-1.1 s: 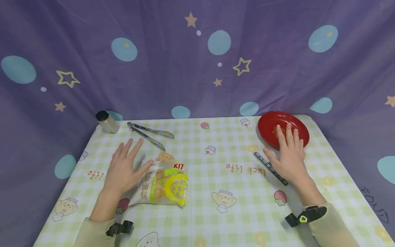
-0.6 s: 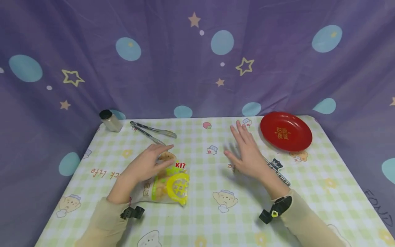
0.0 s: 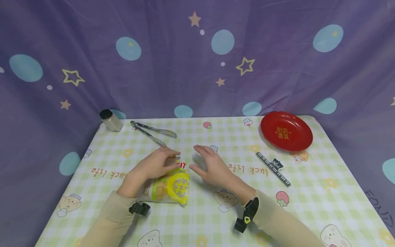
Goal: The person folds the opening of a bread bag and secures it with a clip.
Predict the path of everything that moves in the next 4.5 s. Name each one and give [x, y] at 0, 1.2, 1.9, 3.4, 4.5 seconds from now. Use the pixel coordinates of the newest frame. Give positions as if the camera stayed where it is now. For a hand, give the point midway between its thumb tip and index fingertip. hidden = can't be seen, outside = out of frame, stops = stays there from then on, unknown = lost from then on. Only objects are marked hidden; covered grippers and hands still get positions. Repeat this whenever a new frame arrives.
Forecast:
left hand: [175, 160] [172, 160] [169, 161] [167, 164] [168, 167]
right hand: [188, 156] [177, 168] [178, 169] [178, 176] [172, 172]

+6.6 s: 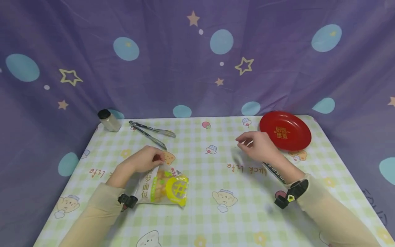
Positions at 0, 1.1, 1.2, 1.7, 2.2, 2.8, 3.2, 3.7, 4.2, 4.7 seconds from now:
black piano-key bag clip: [273, 169] [272, 169] [272, 168] [264, 155] [244, 149] [208, 154] [198, 169] [198, 178] [197, 181] [195, 181]
right hand: [233, 144] [272, 164] [272, 164] [263, 151] [241, 142] [205, 148] [193, 163] [194, 169] [193, 173] [192, 173]

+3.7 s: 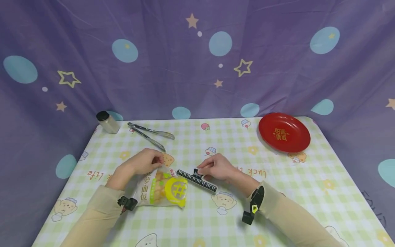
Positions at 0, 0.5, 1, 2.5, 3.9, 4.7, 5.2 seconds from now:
black piano-key bag clip: [197, 180] [196, 183] [194, 183] [194, 183] [184, 178] [180, 177] [178, 175]
left hand: [158, 165] [157, 165] [158, 165] [156, 186] stops
right hand: [193, 171] [192, 175] [190, 175] [190, 176] [180, 171] [177, 170] [175, 169]

